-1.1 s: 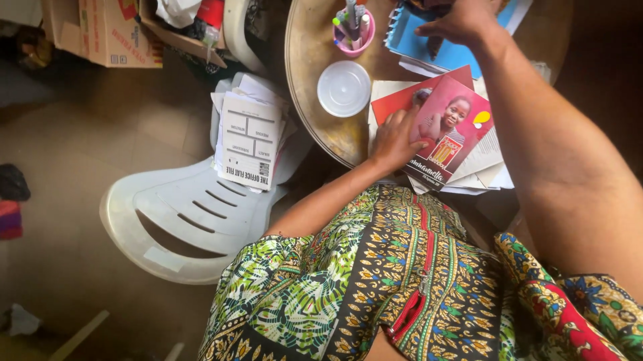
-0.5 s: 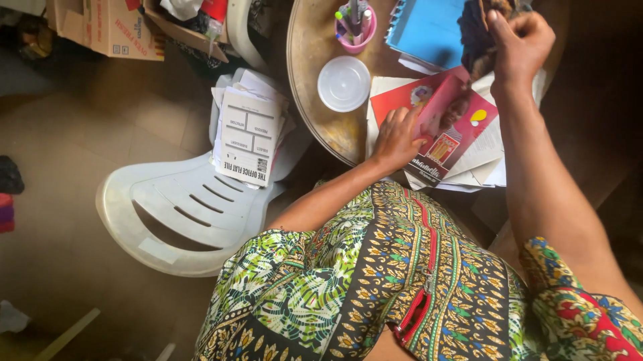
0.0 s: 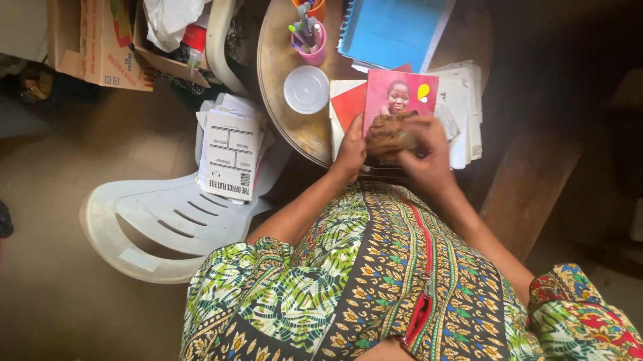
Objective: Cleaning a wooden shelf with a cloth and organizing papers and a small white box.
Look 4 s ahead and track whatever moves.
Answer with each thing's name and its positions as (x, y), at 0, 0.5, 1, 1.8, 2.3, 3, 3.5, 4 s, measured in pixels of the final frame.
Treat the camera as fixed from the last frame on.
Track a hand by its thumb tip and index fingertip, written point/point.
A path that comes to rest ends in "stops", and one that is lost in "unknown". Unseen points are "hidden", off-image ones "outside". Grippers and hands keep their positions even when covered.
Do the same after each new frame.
red booklet with portrait photos: (400, 120) (405, 134) (382, 131) (350, 104) (384, 112) (380, 130) (390, 150) (353, 116)
brown patterned cloth: (392, 135) (415, 91) (395, 123) (406, 143) (339, 192) (340, 190) (417, 102) (335, 170)
left hand: (381, 134)/(381, 113) (382, 138)/(389, 110) (344, 143)/(356, 117) (324, 116)/(319, 91) (340, 127)/(358, 140) (322, 136)/(365, 146) (344, 148)/(390, 148) (306, 133)/(353, 140)
right hand: (404, 149)/(410, 119) (426, 121)/(422, 82) (406, 148)/(399, 123) (398, 166)/(397, 145) (353, 210)/(345, 183) (370, 195)/(348, 174) (416, 126)/(434, 95) (345, 203)/(337, 184)

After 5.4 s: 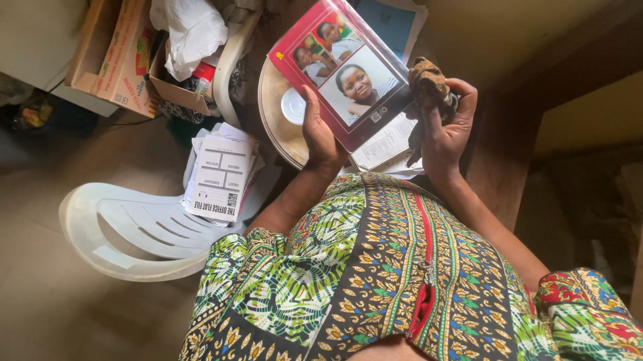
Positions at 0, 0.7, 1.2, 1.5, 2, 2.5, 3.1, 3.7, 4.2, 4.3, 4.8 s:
red booklet with portrait photos: (344, 76) (344, 77) (339, 72) (343, 78) (394, 105) (397, 121) (339, 87) (309, 92) (401, 120) (424, 125) (598, 122)
brown patterned cloth: (428, 90) (412, 90) (387, 108) (426, 88) (398, 79) (400, 73) (398, 105) (388, 114) (347, 107) stops
left hand: (303, 92)/(331, 75) (354, 103)/(363, 97) (342, 98)/(345, 88) (344, 111)/(350, 102) (384, 145)/(393, 129) (391, 155)/(400, 141) (346, 121)/(349, 109) (322, 118)/(327, 114) (380, 141)/(387, 128) (397, 143)/(406, 128) (519, 122)/(538, 100)
right hand: (429, 98)/(441, 88) (409, 111)/(424, 96) (386, 135)/(394, 119) (426, 111)/(434, 98) (401, 114)/(408, 92) (409, 111)/(406, 91) (399, 123)/(400, 103) (404, 106)/(400, 97) (426, 125)/(425, 106) (446, 130)/(447, 113) (620, 134)/(635, 120)

